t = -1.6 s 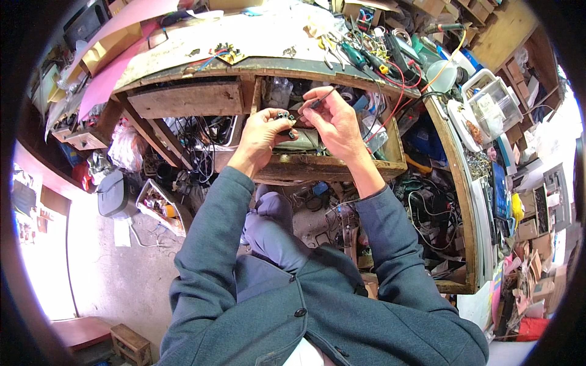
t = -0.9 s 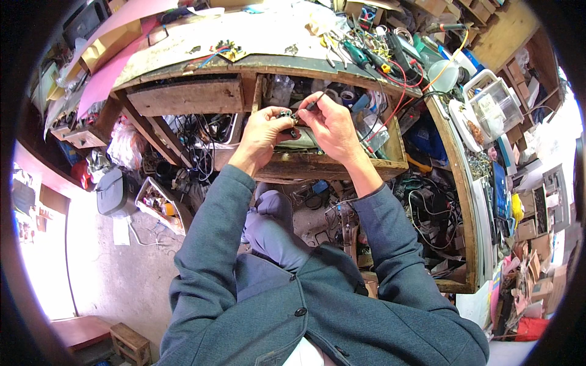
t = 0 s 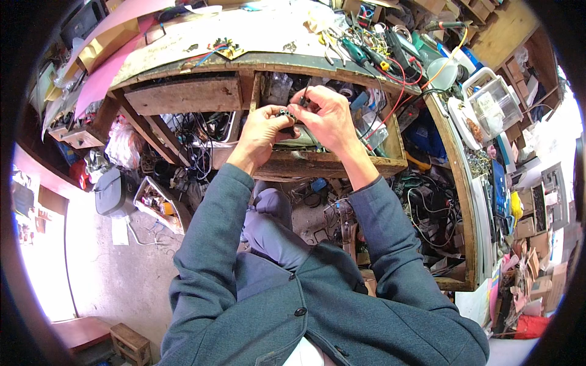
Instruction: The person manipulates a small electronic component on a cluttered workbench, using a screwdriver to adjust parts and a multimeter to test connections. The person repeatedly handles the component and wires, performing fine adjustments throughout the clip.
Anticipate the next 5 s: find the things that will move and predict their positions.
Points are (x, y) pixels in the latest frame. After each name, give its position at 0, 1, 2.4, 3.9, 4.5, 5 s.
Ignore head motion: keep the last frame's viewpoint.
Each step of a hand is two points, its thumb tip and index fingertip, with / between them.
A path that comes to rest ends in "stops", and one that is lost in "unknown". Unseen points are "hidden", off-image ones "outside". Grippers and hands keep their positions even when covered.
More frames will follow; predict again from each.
thin small screwdriver: (303, 98) (302, 98) (302, 94) (312, 96) (314, 98) (321, 94)
right hand: (293, 109)/(299, 103) (294, 100)/(293, 96) (295, 102)/(292, 101) (304, 106)/(303, 98) (308, 107)/(308, 103) (312, 102)/(310, 97)

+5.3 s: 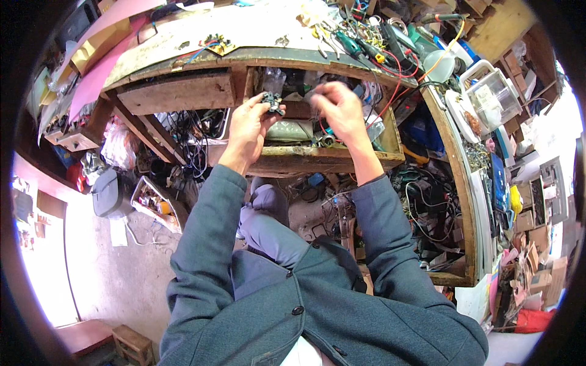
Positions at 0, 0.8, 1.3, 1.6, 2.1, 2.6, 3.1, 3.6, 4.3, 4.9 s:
small black electronic component: (272, 102) (267, 99) (271, 98) (277, 101) (282, 106) (283, 111) stops
red and black multimeter probes: (364, 140) (364, 140) (350, 127) (372, 107) (331, 106) (331, 108) (328, 108) (332, 110) (341, 111) (331, 110)
left hand: (266, 103)/(273, 95) (268, 102)/(269, 95) (276, 104)/(269, 92) (280, 111)/(276, 95) (286, 117)/(279, 97) (292, 123)/(284, 105) (291, 126)/(281, 106) stops
right hand: (314, 97)/(317, 93) (358, 113)/(358, 114) (353, 132)/(356, 128) (354, 114)/(359, 109) (336, 102)/(333, 98) (326, 107)/(323, 103) (324, 107)/(322, 103) stops

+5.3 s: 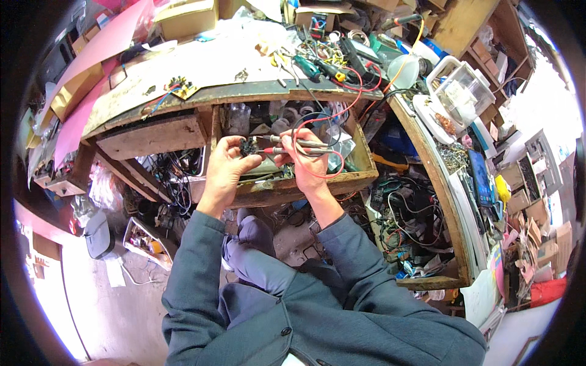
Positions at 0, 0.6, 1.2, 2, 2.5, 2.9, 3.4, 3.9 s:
left hand: (260, 158)/(246, 140) (258, 160)/(246, 140) (261, 159)/(249, 139) (260, 160)/(249, 140) (261, 161)/(248, 140) (260, 159)/(247, 135) (235, 142)/(262, 146) (240, 145)/(267, 150)

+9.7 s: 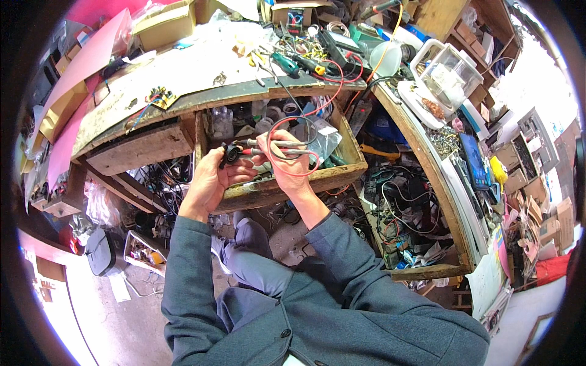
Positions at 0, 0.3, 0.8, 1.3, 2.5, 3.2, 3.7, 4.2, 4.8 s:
red and black multimeter probes: (271, 148) (272, 147) (274, 145) (278, 146) (277, 144) (278, 141) (276, 143) (276, 144) (284, 139)
right hand: (262, 140)/(261, 141) (263, 141)/(262, 141) (264, 137)/(264, 137) (266, 137)/(267, 141) (266, 134)/(266, 140) (281, 127)/(276, 133) (273, 132)/(270, 135) (271, 132)/(269, 140) (282, 127)/(277, 132)

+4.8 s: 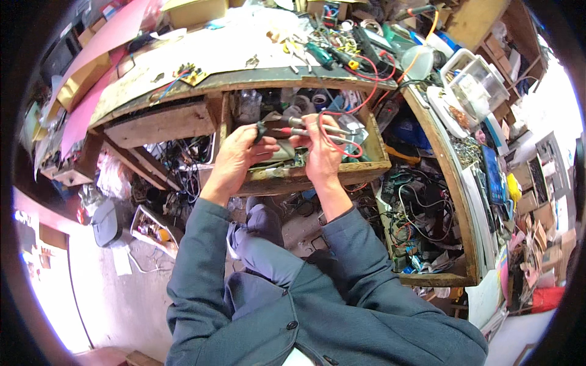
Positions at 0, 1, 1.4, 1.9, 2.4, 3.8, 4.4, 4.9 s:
red and black multimeter probes: (312, 128) (299, 131) (299, 131) (301, 129) (302, 131) hidden hidden hidden
left hand: (254, 130)/(267, 130) (274, 150)/(261, 127) (275, 152)/(260, 128) (265, 140)/(262, 127) (252, 130)/(264, 129) (248, 126)/(252, 119) (242, 123)/(252, 124) (248, 125)/(258, 129)
right hand: (312, 116)/(306, 121) (273, 134)/(275, 135) (274, 135)/(275, 134) (277, 132)/(275, 130) (276, 134)/(273, 132) (296, 151)/(300, 144) (280, 130)/(283, 130) (278, 139)/(281, 149)

